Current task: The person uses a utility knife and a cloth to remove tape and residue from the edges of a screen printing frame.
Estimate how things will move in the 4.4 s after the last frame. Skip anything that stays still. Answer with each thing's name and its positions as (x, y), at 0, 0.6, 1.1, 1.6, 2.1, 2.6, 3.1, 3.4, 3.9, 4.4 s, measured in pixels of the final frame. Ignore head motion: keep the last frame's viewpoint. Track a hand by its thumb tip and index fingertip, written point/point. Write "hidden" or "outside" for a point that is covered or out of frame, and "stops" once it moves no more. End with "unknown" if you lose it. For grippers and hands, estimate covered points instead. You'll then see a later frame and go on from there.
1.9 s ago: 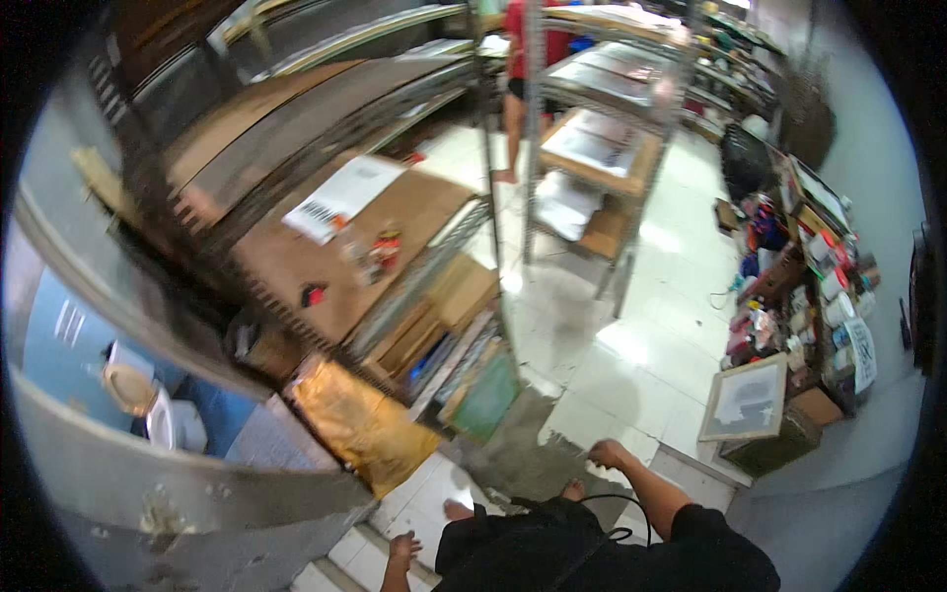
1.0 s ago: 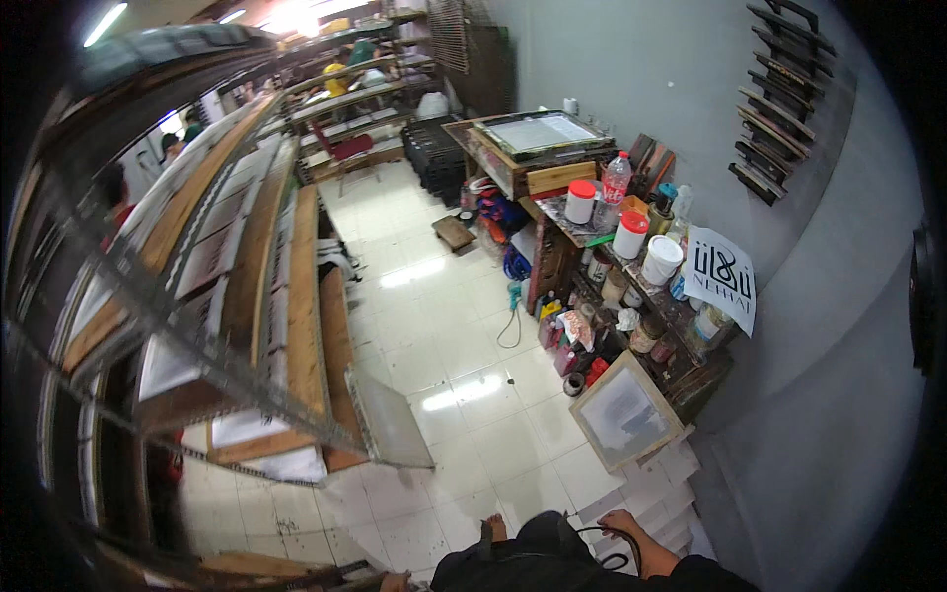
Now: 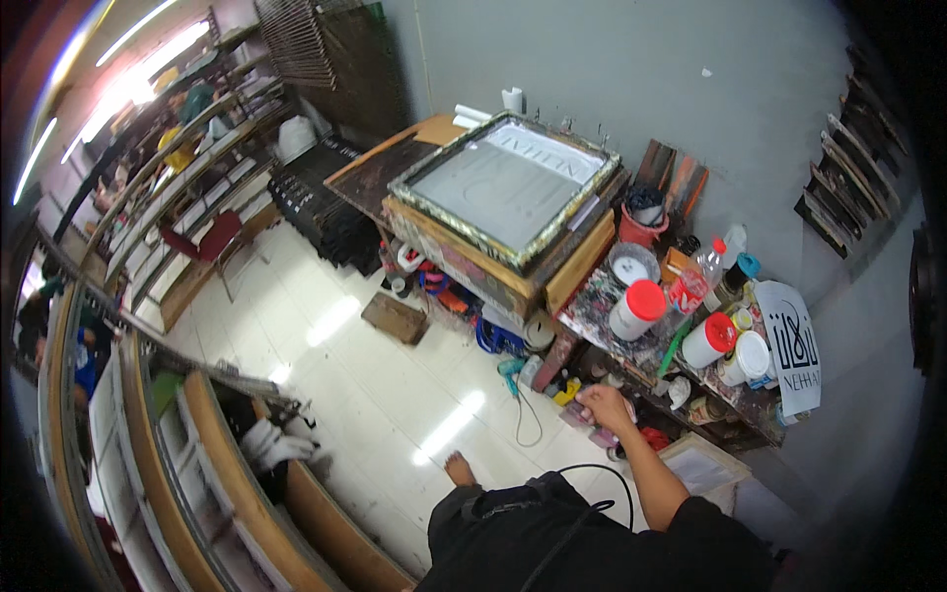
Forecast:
dark blue cloth: (645, 198) (645, 198) (645, 198) (645, 198) (645, 198) (662, 207) (621, 139) (554, 172) (604, 268) (483, 332)
left hand: (423, 570)/(424, 578) (344, 294)/(341, 304) (376, 188)/(370, 201) (410, 164)/(411, 170) (376, 193)/(377, 202) (372, 195)/(371, 201) (504, 142)/(528, 161) (530, 148)/(560, 161) (455, 221)/(482, 186) (387, 197)/(382, 151)
right hand: (579, 397)/(582, 403) (589, 262)/(582, 276) (598, 250)/(587, 262) (587, 263)/(584, 271) (637, 206)/(664, 193) (665, 201)/(671, 205) (640, 141)/(638, 134) (560, 175)/(581, 172) (618, 255)/(613, 261) (501, 321)/(500, 326)

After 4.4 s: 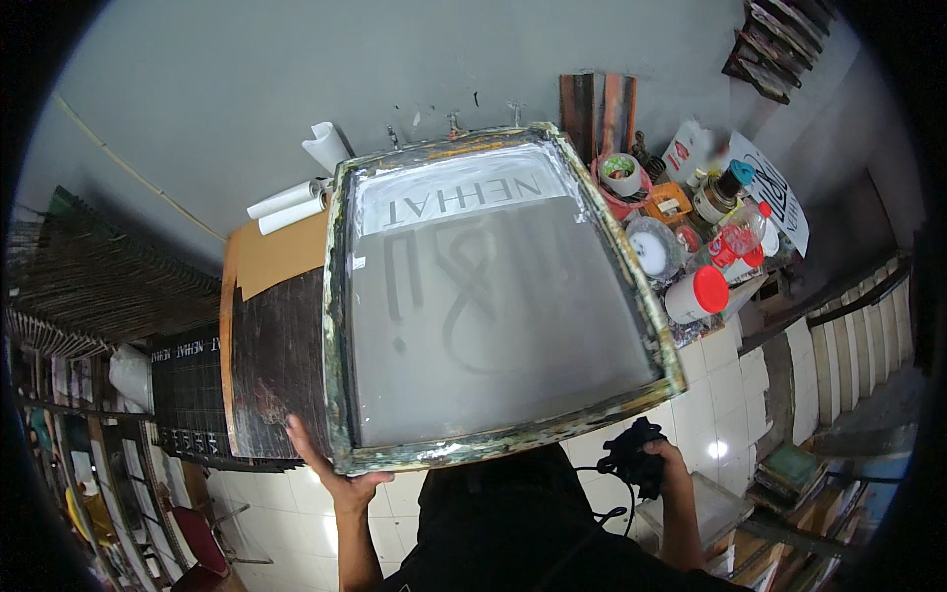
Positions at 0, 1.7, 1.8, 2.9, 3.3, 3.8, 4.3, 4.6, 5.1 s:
screen printing frame: (485, 293) (488, 285) (486, 285) (473, 287) (466, 291) stops
dark blue cloth: (633, 456) (678, 255) (691, 263) (613, 155) stops
left hand: (396, 478)/(296, 432) (307, 463)/(251, 414) (305, 465)/(262, 420) (324, 443)/(358, 463) (308, 442)/(354, 458) (299, 437)/(350, 453) (298, 439)/(348, 460) (307, 453)/(355, 468) (306, 472)/(351, 485)
right hand: (653, 440)/(631, 432) (706, 266)/(685, 250) (718, 258)/(697, 243) (616, 155)/(618, 129) (615, 266)/(623, 257) (653, 324)/(651, 322) (669, 265)/(668, 259) (643, 194)/(645, 186) (645, 192)/(648, 188)

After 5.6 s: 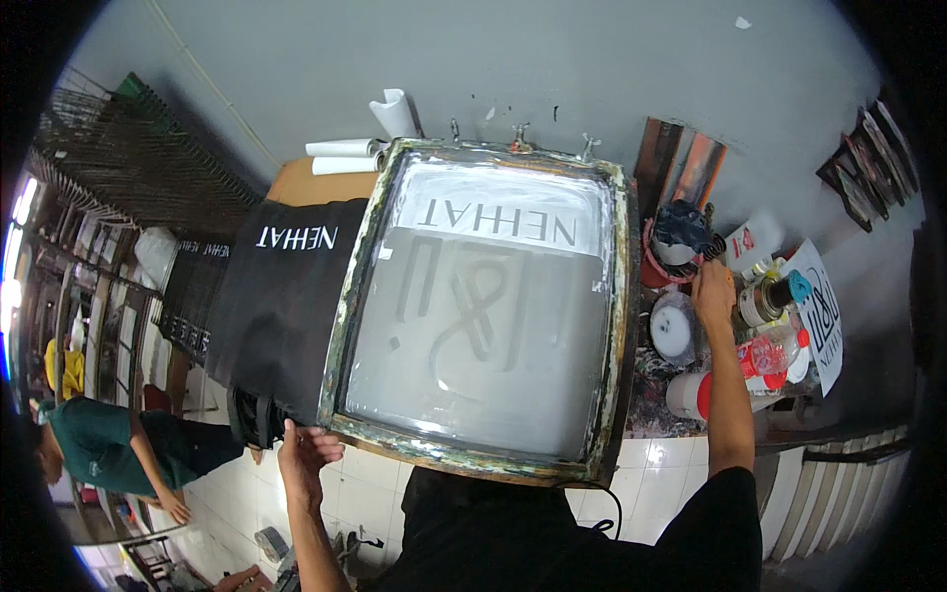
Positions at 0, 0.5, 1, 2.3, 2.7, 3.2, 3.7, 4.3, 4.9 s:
screen printing frame: (481, 306) (482, 305) (485, 306) (487, 297) (492, 296) stops
red utility knife: hidden (707, 271) (747, 285) (605, 455) stops
left hand: (284, 421)/(319, 432) (291, 407)/(323, 419) (299, 392)/(326, 403) (405, 157)/(410, 149) (408, 162)/(406, 155) (404, 163)/(402, 153) (404, 168)/(404, 161) (408, 157)/(407, 150) (407, 159)/(407, 154)
right hand: (698, 275)/(704, 267) (727, 259)/(730, 274) (780, 288)/(776, 294) (622, 433)/(624, 414) stops

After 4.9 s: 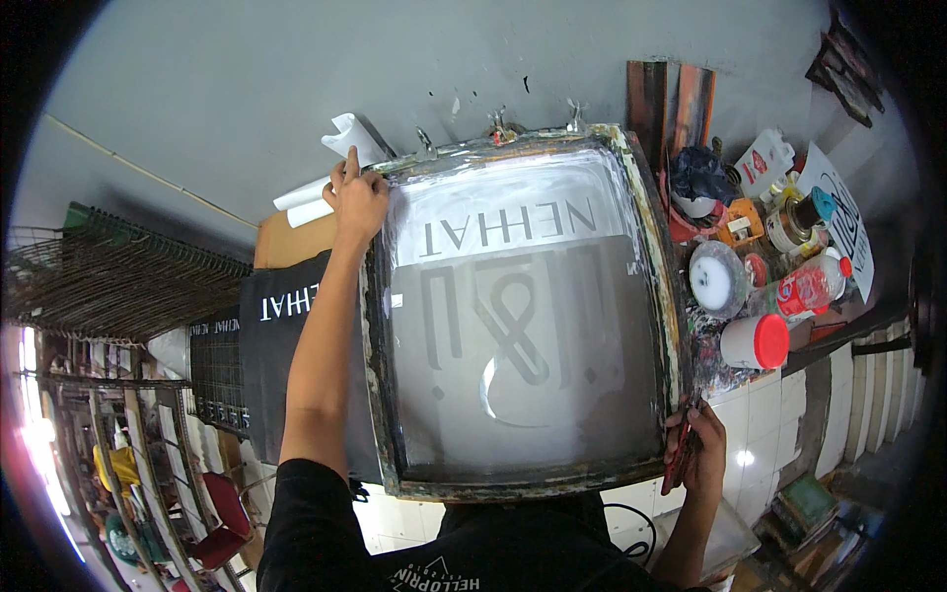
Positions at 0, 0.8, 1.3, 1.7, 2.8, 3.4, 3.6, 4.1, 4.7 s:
red utility knife: (679, 447) (641, 369) (547, 230) (520, 208) (433, 187) (459, 172) (553, 228) (646, 369) (662, 305)
white ink-stained tape strip: (473, 164) (473, 164) (473, 164) (473, 164) (473, 164) (473, 164) (473, 164) (466, 172) (460, 183)
left hand: (380, 187)/(378, 180) (392, 182)/(393, 180) (389, 179)/(381, 169) (407, 170)/(403, 165) (406, 168)/(408, 169) (401, 174)/(405, 169) (400, 177)/(405, 175) (397, 196)/(405, 188) (409, 215)/(417, 207)
right hand: (694, 418)/(686, 397) (639, 359)/(637, 312) (544, 233)/(537, 210) (511, 214)/(514, 208) (426, 216)/(440, 192) (453, 198)/(469, 188) (546, 255)/(550, 252) (655, 350)/(648, 346) (668, 312)/(660, 302)

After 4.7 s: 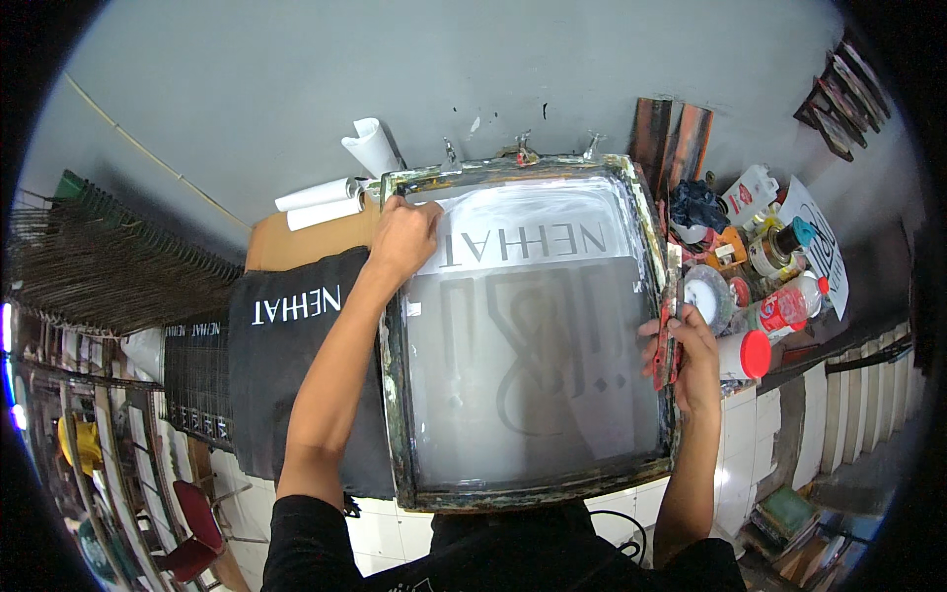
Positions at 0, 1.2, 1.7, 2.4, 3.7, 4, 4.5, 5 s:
red utility knife: (669, 317) (464, 146) (604, 231) (603, 352) (502, 364) (498, 359) (446, 378) (421, 382)
white ink-stained tape strip: (476, 198) (443, 196) (464, 192) (458, 195) (466, 201) (464, 197) (452, 187) (448, 185)
left hand: (428, 225)/(436, 217) (384, 217)/(400, 208) (401, 219)/(414, 216) (407, 216)/(413, 214) (444, 211)/(445, 215) (448, 202)/(449, 205) (429, 189)/(426, 192) (429, 187)/(423, 190)
right hand: (675, 322)/(666, 314) (466, 185)/(468, 183) (580, 258)/(574, 239) (593, 372)/(590, 363) (501, 388)/(498, 385) (496, 382)/(492, 380) (439, 374)/(438, 377) (415, 373)/(413, 378)

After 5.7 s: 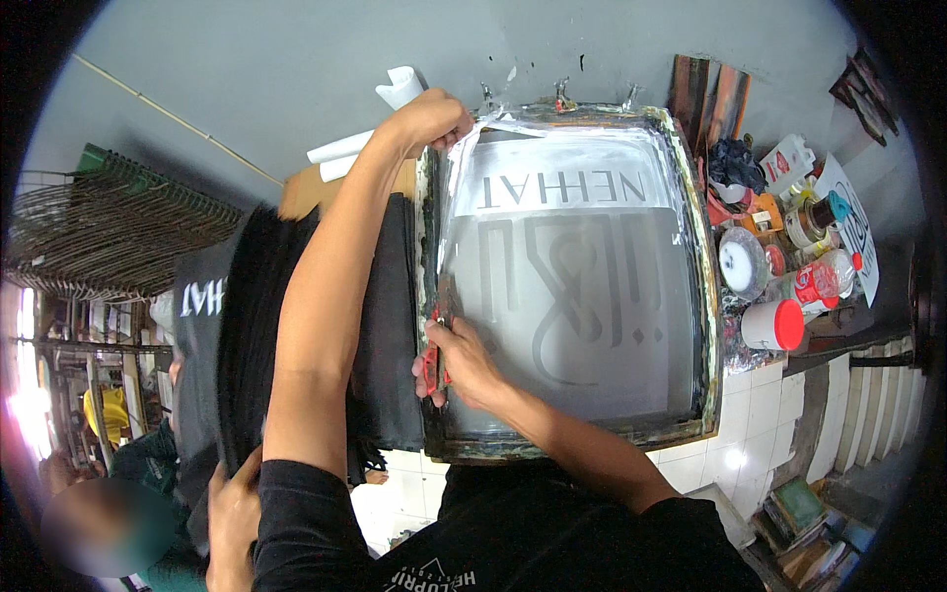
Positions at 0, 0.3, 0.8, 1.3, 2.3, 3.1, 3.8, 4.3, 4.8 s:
red utility knife: (436, 340) (444, 341) (481, 320) (481, 301) (502, 289) (436, 336) (717, 324) (781, 248) (782, 265)
white ink-stained tape strip: (484, 124) (484, 119) (477, 120) (475, 120) (480, 117) (480, 110) (589, 101) (604, 112) (719, 106)
left hand: (463, 126)/(469, 130) (459, 124)/(461, 129) (459, 121)/(465, 125) (457, 124)/(461, 129) (454, 122)/(457, 127) (468, 98)/(463, 102) (576, 59)/(581, 69) (596, 64)/(603, 76) (725, 57)/(723, 69)
right hand: (431, 321)/(429, 334) (435, 332)/(433, 343) (487, 341)/(495, 333) (494, 319)/(510, 304) (504, 303)/(516, 316) (439, 314)/(425, 333) (731, 318)/(700, 322) (772, 242)/(763, 249) (779, 257)/(769, 263)

